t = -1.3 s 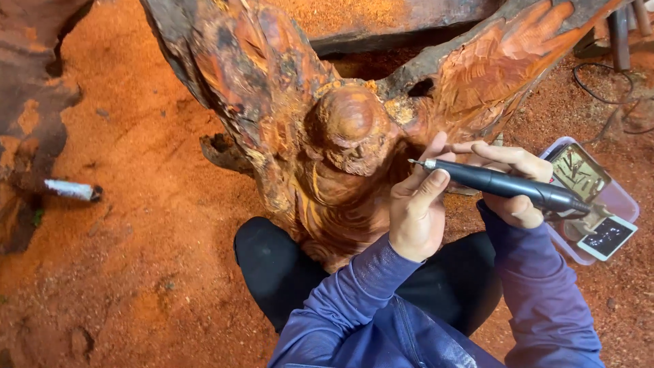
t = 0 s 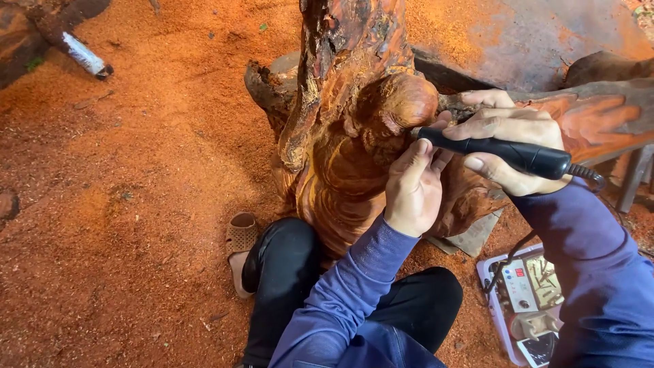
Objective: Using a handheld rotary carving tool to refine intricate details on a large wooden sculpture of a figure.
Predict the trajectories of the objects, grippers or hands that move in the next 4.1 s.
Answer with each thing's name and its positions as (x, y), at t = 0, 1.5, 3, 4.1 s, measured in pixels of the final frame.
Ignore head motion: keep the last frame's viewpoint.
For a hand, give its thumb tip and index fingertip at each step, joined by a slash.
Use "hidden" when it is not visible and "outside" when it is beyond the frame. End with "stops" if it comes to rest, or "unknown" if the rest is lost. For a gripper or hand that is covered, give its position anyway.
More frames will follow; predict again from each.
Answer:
black handheld rotary carving tool: (493, 151) (507, 130) (372, 247) (388, 214)
left hand: (424, 145)/(440, 127) (431, 140)/(441, 128) (398, 218)/(404, 225) (433, 194)/(408, 214)
right hand: (466, 164)/(452, 139) (492, 144)/(474, 118) (347, 278)/(339, 247) (351, 235)/(362, 202)

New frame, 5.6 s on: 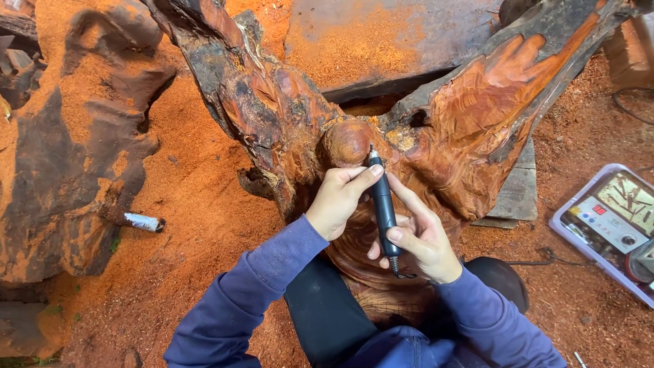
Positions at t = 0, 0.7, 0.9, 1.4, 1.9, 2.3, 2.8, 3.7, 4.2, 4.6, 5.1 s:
black handheld rotary carving tool: (383, 206) (381, 210) (379, 212) (370, 217) (360, 223) (360, 231) (390, 269) (453, 256) (456, 246) (514, 189) (520, 138)
left hand: (379, 169)/(385, 180) (380, 170)/(384, 183) (379, 172)/(382, 185) (377, 177)/(378, 193) (372, 185)/(367, 203) (360, 199)/(371, 205) (383, 242)/(400, 241) (447, 233)/(459, 228) (444, 224)/(457, 218) (483, 174)/(498, 163) (469, 148)/(464, 123)
right hand: (391, 234)/(391, 180) (388, 238)/(390, 182) (385, 240)/(388, 184) (373, 247)/(386, 191) (359, 254)/(379, 198) (358, 264)/(377, 205) (500, 274)/(498, 251) outside outside (525, 239)/(548, 177) (498, 149)/(477, 128)

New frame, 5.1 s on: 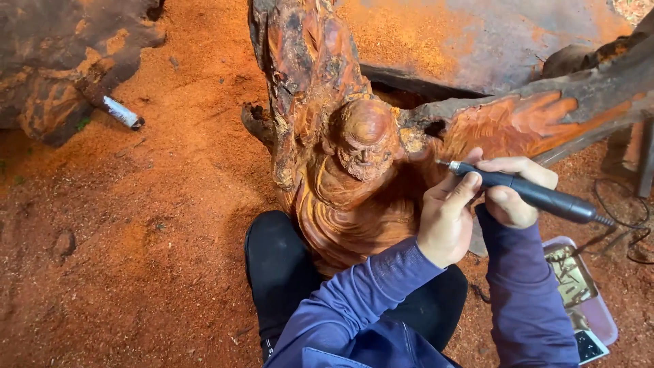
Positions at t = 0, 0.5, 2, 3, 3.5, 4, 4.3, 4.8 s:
black handheld rotary carving tool: (521, 191) (468, 164) (452, 161) (431, 169) (427, 170) stops
left hand: (473, 180)/(479, 155) (427, 163)/(432, 155) (416, 163)/(423, 157) (407, 156)/(406, 145) stops
right hand: (497, 192)/(488, 165) (455, 163)/(432, 152) (449, 164)/(425, 150) (453, 181)/(436, 159) (446, 186)/(434, 161) stops

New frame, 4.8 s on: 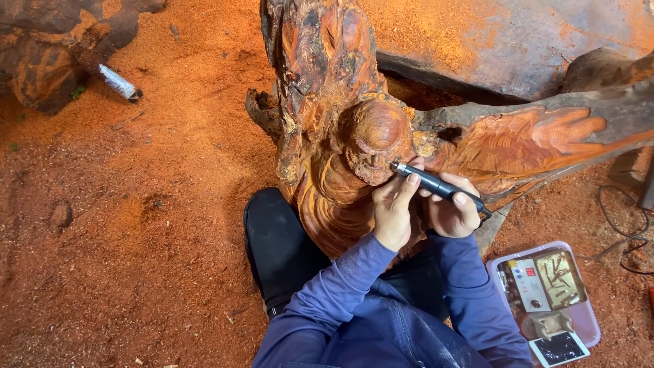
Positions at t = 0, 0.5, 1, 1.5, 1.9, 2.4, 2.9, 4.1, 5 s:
black handheld rotary carving tool: (439, 187) (439, 187) (440, 187) (441, 187) (440, 187) (473, 190) (463, 174) (474, 198) (446, 199)
left hand: (420, 175)/(423, 164) (420, 175)/(421, 164) (423, 175)/(425, 164) (424, 174)/(424, 164) (424, 175)/(423, 164) (445, 185)/(448, 173) (415, 159)/(426, 147) (422, 178)/(435, 170) (405, 168)/(421, 163)
right hand: (456, 202)/(445, 172) (456, 201)/(445, 172) (457, 200)/(446, 172) (456, 200)/(446, 173) (457, 199)/(445, 172) (486, 196)/(472, 178) (452, 174)/(453, 161) (466, 208)/(464, 182) (422, 194)/(417, 177)

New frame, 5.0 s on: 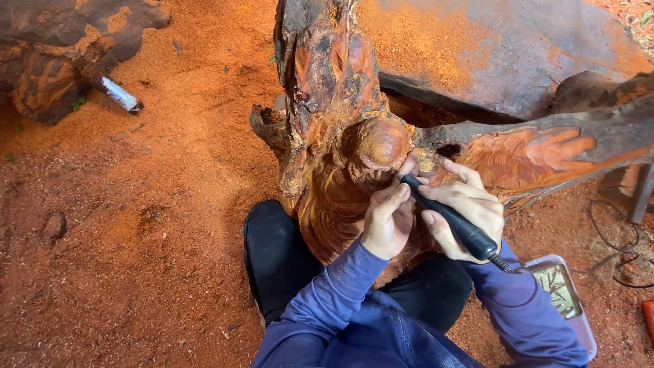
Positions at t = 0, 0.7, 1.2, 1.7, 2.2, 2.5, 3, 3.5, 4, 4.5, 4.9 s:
black handheld rotary carving tool: (447, 217) (459, 213) (465, 196) (470, 196) (473, 185) (476, 185) (478, 188) (478, 183) (483, 186) (481, 172) (478, 168)
left hand: (406, 186)/(422, 181) (415, 188)/(427, 184) (415, 176)/(425, 170) (419, 176)/(427, 169) (422, 169)/(428, 162) (424, 169)/(431, 165) (426, 170)/(432, 163) (426, 167)/(433, 162) (431, 168)/(439, 169) (436, 164)/(444, 175) (430, 160)/(433, 150)
right hand: (424, 212)/(419, 196) (438, 207)/(433, 192) (437, 185)/(441, 176) (445, 185)/(446, 177) (447, 173)/(447, 167) (450, 172)/(450, 167) (454, 175)/(452, 168) (451, 170)/(450, 163) (459, 173)/(456, 165) (461, 163)/(447, 150) (453, 157)/(444, 145)

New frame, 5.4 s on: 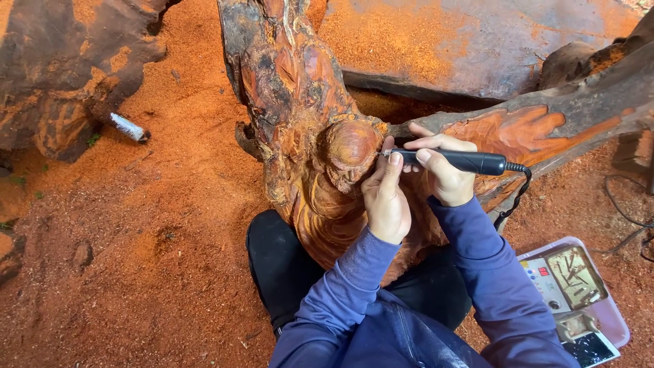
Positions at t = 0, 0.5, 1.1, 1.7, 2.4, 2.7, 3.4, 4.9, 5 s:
black handheld rotary carving tool: (447, 160) (444, 175) (443, 178) (445, 170) (447, 178) (453, 175) (446, 167) (441, 185) (444, 187)
left hand: (396, 156)/(406, 154) (410, 164)/(416, 165) (409, 167)/(406, 155) (412, 162)/(407, 150) (413, 164)/(408, 150) (421, 165)/(417, 153) (414, 156)/(410, 145) (412, 165)/(410, 155) (411, 168)/(409, 156)
right hand: (424, 155)/(412, 146) (429, 168)/(416, 152) (428, 171)/(414, 155) (431, 163)/(417, 149) (437, 170)/(421, 152) (475, 170)/(437, 146) (446, 162)/(426, 146) (439, 183)/(426, 163) (443, 188)/(429, 165)

